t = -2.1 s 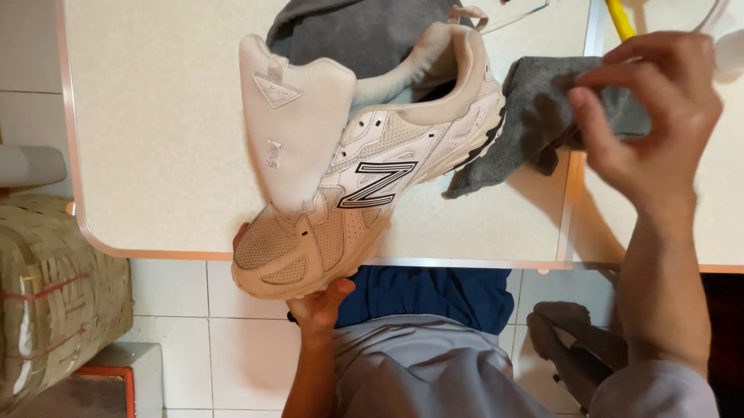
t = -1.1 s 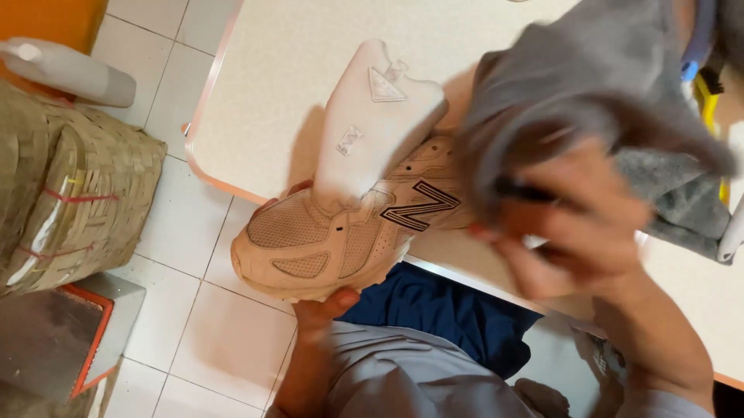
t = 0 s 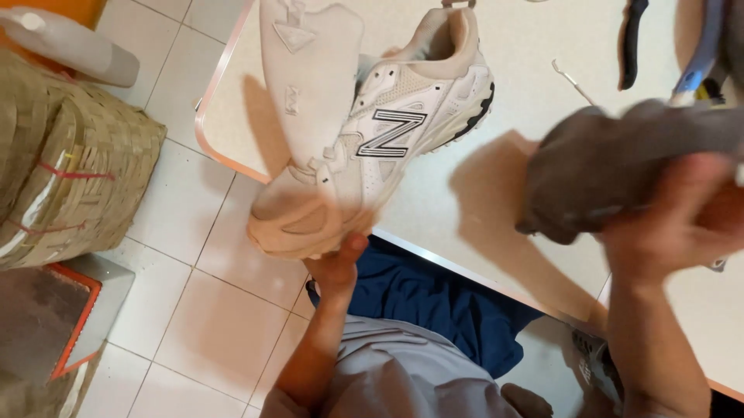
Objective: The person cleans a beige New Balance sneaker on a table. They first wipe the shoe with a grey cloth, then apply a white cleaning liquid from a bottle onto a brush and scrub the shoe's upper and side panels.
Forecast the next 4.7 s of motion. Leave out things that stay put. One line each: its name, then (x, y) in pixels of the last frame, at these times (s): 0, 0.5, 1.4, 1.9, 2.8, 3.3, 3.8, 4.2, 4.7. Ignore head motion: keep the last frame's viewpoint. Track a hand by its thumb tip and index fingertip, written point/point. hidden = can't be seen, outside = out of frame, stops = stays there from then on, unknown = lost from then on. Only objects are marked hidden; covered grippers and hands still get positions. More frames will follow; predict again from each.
beige New Balance sneaker: (372, 134) (413, 133) (422, 130) (430, 127) (430, 127) (448, 122) (438, 123) (441, 125) (441, 129)
smooth dark grey cloth: (616, 163) (526, 138) (526, 155) (587, 154) (621, 147) (562, 149) (562, 150) (556, 142) (542, 134)
left hand: (359, 233)/(316, 208) (427, 250)/(323, 190) (410, 235)/(332, 163) (504, 276)/(478, 197) (498, 237)/(520, 216) (465, 123)/(461, 124) (450, 125)/(454, 127) stops
right hand: (682, 165)/(680, 147) (441, 174)/(429, 168) (566, 143)/(571, 124) (638, 179)/(626, 176) (725, 119)/(713, 135) (577, 122)/(584, 119) (486, 128)/(481, 123) (513, 107)/(508, 101) (498, 121)/(496, 115)

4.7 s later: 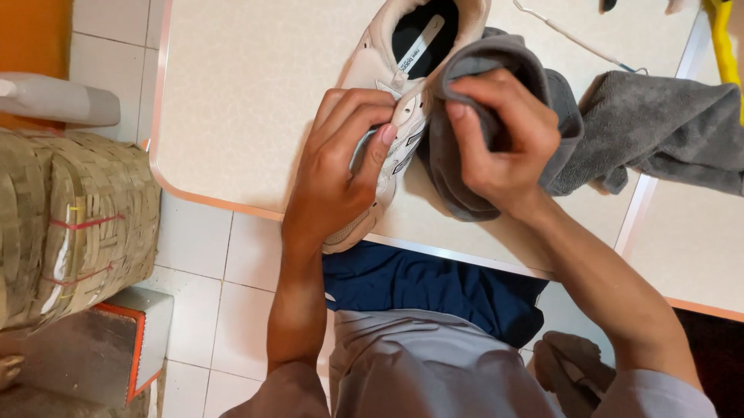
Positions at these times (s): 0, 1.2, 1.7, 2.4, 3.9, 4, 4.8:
beige New Balance sneaker: (395, 122) (394, 114) (391, 112) (397, 116) (404, 112) (409, 115) (422, 111)
smooth dark grey cloth: (494, 116) (513, 117) (524, 113) (512, 128) (508, 149) (539, 138) (517, 129)
left hand: (389, 127)/(398, 128) (391, 136)/(399, 143) (387, 137)/(395, 143) (394, 136)/(396, 148) (365, 96)/(363, 118) (367, 93)/(365, 116) (381, 86)/(378, 113)
right hand: (446, 107)/(442, 101) (437, 111)/(422, 111) (431, 123)/(411, 123) (462, 86)/(437, 79) (478, 115)/(493, 87) (459, 129)/(439, 119) (447, 168)/(427, 201)

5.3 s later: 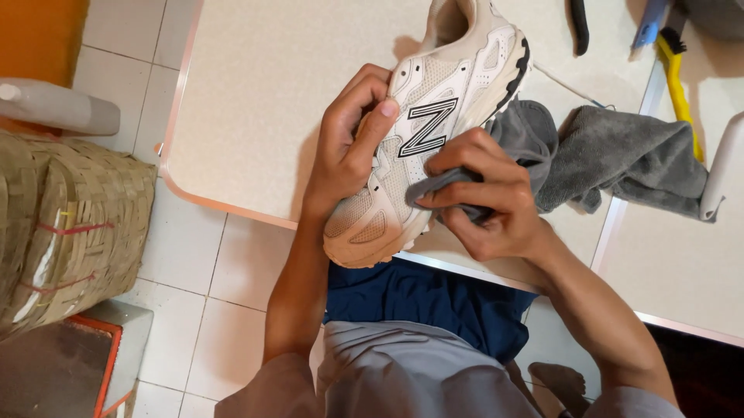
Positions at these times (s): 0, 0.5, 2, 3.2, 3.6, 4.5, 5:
beige New Balance sneaker: (421, 130) (434, 88) (443, 89) (443, 70) (448, 55) (427, 51) (424, 51)
smooth dark grey cloth: (500, 151) (489, 163) (470, 134) (504, 129) (485, 138) (507, 107) (501, 104)
left hand: (392, 99)/(386, 123) (416, 48)/(395, 69) (437, 41)/(428, 69) (418, 10)/(406, 48) (417, 1)/(407, 39) outside/(385, 27) outside/(375, 24)
right hand: (442, 187)/(423, 204) (503, 122)/(481, 110) (462, 120)/(434, 117) (461, 156)/(432, 148) (488, 132)/(460, 121) (545, 82)/(593, 52) (535, 74)/(566, 50)

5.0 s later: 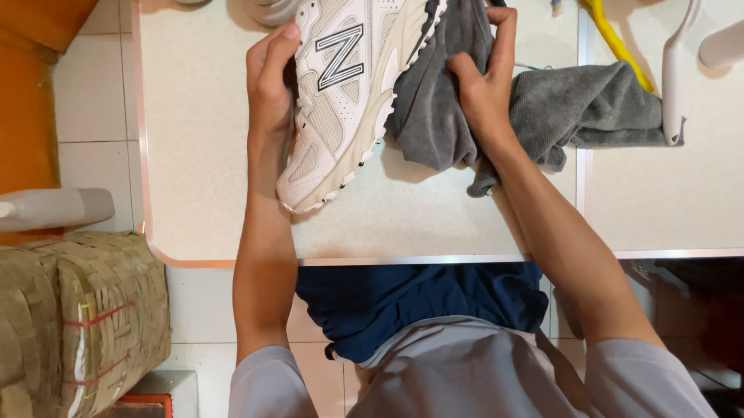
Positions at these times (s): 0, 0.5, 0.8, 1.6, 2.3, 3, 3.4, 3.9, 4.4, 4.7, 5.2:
beige New Balance sneaker: (349, 70) (350, 65) (349, 66) (351, 67) (352, 65) (347, 67) (339, 68) (340, 75) (330, 86) (342, 102) (356, 63)
smooth dark grey cloth: (439, 93) (444, 92) (442, 88) (441, 89) (441, 90) (435, 97) (436, 96) (451, 74) stops
left hand: (297, 25)/(295, 61) (299, 28)/(314, 51) (299, 25)/(301, 55) (299, 30)/(311, 50) (299, 26)/(300, 55) (292, 30)/(295, 57) (287, 29)/(296, 50) (286, 32)/(294, 37) (277, 70)/(289, 74) (286, 60)/(298, 58) (295, 33)/(321, 30)
right hand: (461, 56)/(481, 27) (458, 56)/(476, 31) (457, 52)/(476, 21) (457, 49)/(476, 22) (454, 45)/(472, 23) (456, 51)/(472, 31) (455, 51)/(474, 8) (421, 294)/(428, 295) (442, 224)/(437, 214) (468, 221)/(466, 211) (508, 256)/(508, 237)

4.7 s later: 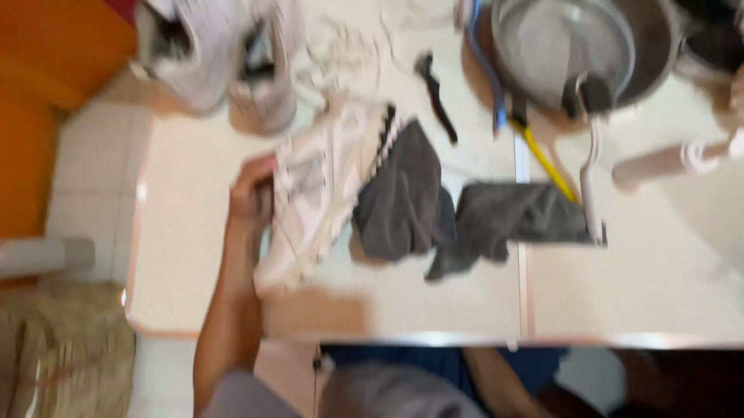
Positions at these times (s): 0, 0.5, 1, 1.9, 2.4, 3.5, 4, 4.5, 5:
beige New Balance sneaker: (320, 186) (328, 170) (325, 169) (354, 154) (353, 152) (349, 151) (351, 150) (346, 150) (343, 152)
white long-handled brush with dark bristles: (591, 163) (591, 163) (591, 163) (591, 163) (591, 163) (663, 38) (601, 58) (526, 84) (432, 116)
left hand: (271, 151)/(282, 149) (276, 146)/(299, 144) (276, 150)/(287, 160) (306, 151)/(323, 143) (309, 147)/(328, 144) (298, 142)/(319, 143) (301, 141)/(320, 139) (300, 138)/(311, 149) (303, 144)/(325, 151)
right hand: (438, 287)/(436, 276) (472, 327)/(472, 308) (547, 318)/(542, 295) (645, 151)/(729, 160) (670, 163)/(704, 176) (669, 67)/(664, 21) unknown

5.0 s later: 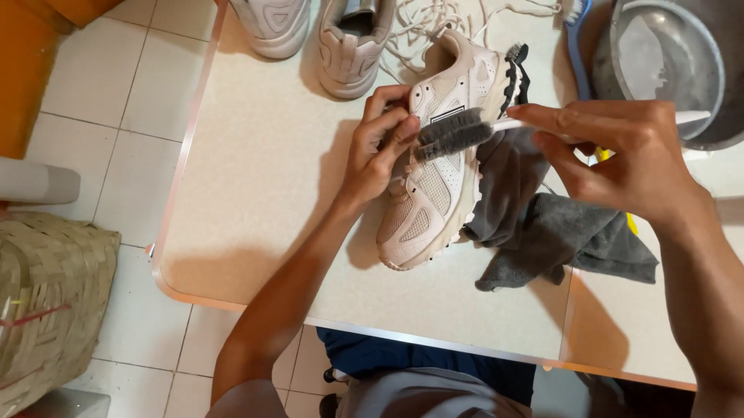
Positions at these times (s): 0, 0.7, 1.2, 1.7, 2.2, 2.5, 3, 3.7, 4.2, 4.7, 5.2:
smooth dark grey cloth: (509, 186) (509, 186) (509, 186) (509, 186) (509, 186) (509, 186) (509, 186) (509, 186) (509, 186) (509, 186) (505, 170)
white long-handled brush with dark bristles: (546, 121) (528, 134) (514, 136) (523, 137) (517, 127) (525, 148) (508, 175) (518, 136) (729, 109) (684, 175) (687, 183)
left hand: (412, 122)/(421, 135) (415, 122)/(426, 131) (422, 126)/(430, 130) (425, 128)/(433, 132) (425, 129)/(432, 135) (422, 125)/(430, 134) (421, 125)/(428, 131) (423, 127)/(430, 139) (410, 121)/(416, 134) (411, 121)/(411, 133) (410, 121)/(402, 146)
right hand: (544, 136)/(515, 117) (523, 139)/(488, 145) (539, 138)/(483, 147) (553, 133)/(499, 143) (544, 137)/(493, 147) (536, 144)/(499, 155) (542, 169)/(486, 177) (527, 119)/(483, 139) (693, 91)/(733, 113) (667, 188)/(720, 158) (532, 148)/(541, 147)

